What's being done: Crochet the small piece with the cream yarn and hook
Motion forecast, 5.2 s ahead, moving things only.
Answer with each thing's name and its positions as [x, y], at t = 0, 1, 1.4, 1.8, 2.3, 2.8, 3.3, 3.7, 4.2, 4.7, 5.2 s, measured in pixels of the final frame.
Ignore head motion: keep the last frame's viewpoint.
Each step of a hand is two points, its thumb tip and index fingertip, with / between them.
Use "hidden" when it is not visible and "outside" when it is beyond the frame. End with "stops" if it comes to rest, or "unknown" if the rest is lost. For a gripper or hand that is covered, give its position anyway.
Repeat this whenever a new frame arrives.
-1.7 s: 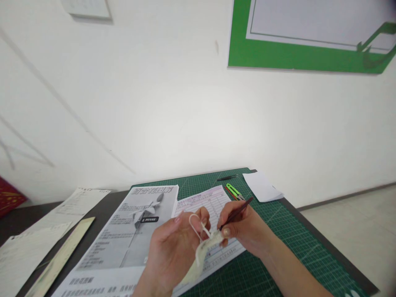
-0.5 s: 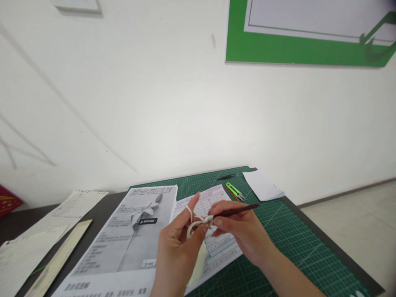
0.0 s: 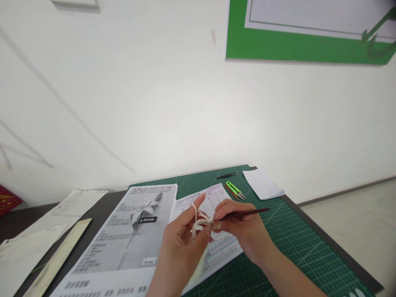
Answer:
dark-handled crochet hook: [239, 214] [234, 216] [241, 212] [247, 222] [247, 223] [236, 208] [237, 221] [234, 252] [235, 227] [238, 223] [243, 228]
small cream crochet piece: [204, 225] [211, 233] [214, 226] [208, 229] [206, 232] [212, 222] [208, 218] [207, 226] [202, 238] [201, 244] [200, 256]
left hand: [213, 220]/[207, 198] [215, 226]/[213, 200] [213, 223]/[204, 193] [215, 225]/[206, 195] [217, 222]/[205, 195] [211, 224]/[200, 192] [206, 216]/[187, 191] [205, 225]/[195, 191] [200, 238]/[199, 193] [199, 243]/[204, 197] [195, 255]/[213, 208]
right hand: [213, 230]/[218, 222] [218, 235]/[223, 224] [217, 226]/[224, 218] [216, 227]/[217, 226] [216, 229]/[216, 226] [225, 210]/[222, 210] [223, 225]/[221, 218] [225, 250]/[211, 244] [226, 233]/[228, 226] [233, 226]/[234, 222] [237, 234]/[237, 233]

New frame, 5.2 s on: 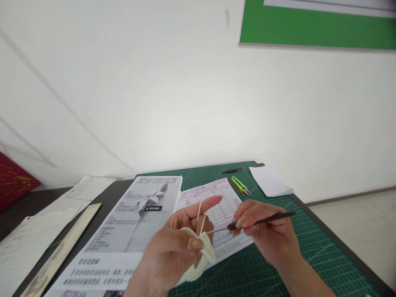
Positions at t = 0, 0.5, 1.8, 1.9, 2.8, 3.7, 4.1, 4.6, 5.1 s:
dark-handled crochet hook: [252, 223] [250, 220] [246, 233] [246, 224] [248, 215] [237, 207] [239, 208] [241, 215] [240, 218]
small cream crochet piece: [206, 247] [205, 254] [214, 221] [212, 221] [207, 241] [223, 220] [220, 220] [223, 230] [222, 233]
left hand: [201, 246]/[220, 201] [201, 252]/[223, 208] [212, 218]/[209, 187] [211, 222]/[210, 187] [199, 241]/[217, 198] [223, 220]/[210, 187] [224, 216]/[211, 185] [212, 239]/[223, 206] [224, 232]/[222, 198]
right hand: [245, 228]/[246, 227] [248, 224]/[246, 222] [230, 230]/[224, 224] [230, 224]/[229, 221] [245, 220]/[244, 217] [235, 207]/[230, 205] [225, 216]/[227, 206] [229, 228]/[231, 216] [225, 232]/[230, 220]

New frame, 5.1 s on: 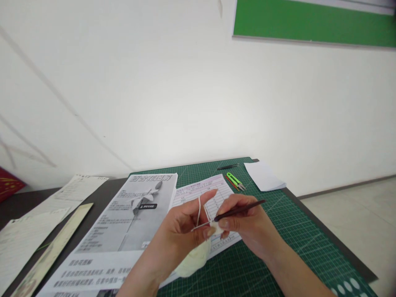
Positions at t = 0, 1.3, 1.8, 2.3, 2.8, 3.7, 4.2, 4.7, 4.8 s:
dark-handled crochet hook: [233, 213] [232, 204] [233, 206] [232, 207] [232, 209] [233, 199] [234, 201] stops
small cream crochet piece: [215, 229] [216, 217] [216, 220] [216, 223] [215, 223] [216, 218] [217, 223] [217, 229] [217, 228]
left hand: [216, 228]/[215, 194] [218, 219]/[211, 190] [215, 215]/[212, 196] [211, 219]/[212, 196] [215, 229]/[214, 190] [216, 219]/[210, 223] [217, 223]/[217, 208] [216, 226]/[210, 193] [216, 227]/[210, 194]
right hand: [218, 227]/[223, 215] [221, 212]/[222, 205] [220, 217]/[223, 208] [220, 217]/[224, 209] [218, 220]/[222, 210] [227, 203]/[224, 200] [233, 195]/[227, 203] stops

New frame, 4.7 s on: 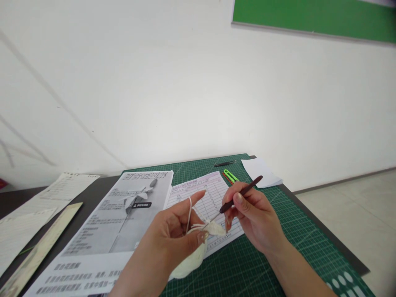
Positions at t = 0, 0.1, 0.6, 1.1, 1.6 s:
dark-handled crochet hook: [235, 200] [234, 200] [232, 245] [228, 200] [241, 200]
small cream crochet piece: [213, 229] [213, 229] [207, 211] [209, 219] [214, 230]
left hand: [213, 228]/[206, 192] [213, 228]/[206, 192] [203, 210]/[191, 184] [209, 224]/[202, 192] [215, 228]/[207, 197]
right hand: [234, 193]/[228, 203] [234, 193]/[227, 202] [222, 231]/[208, 223] [230, 198]/[224, 202] [241, 195]/[235, 205]

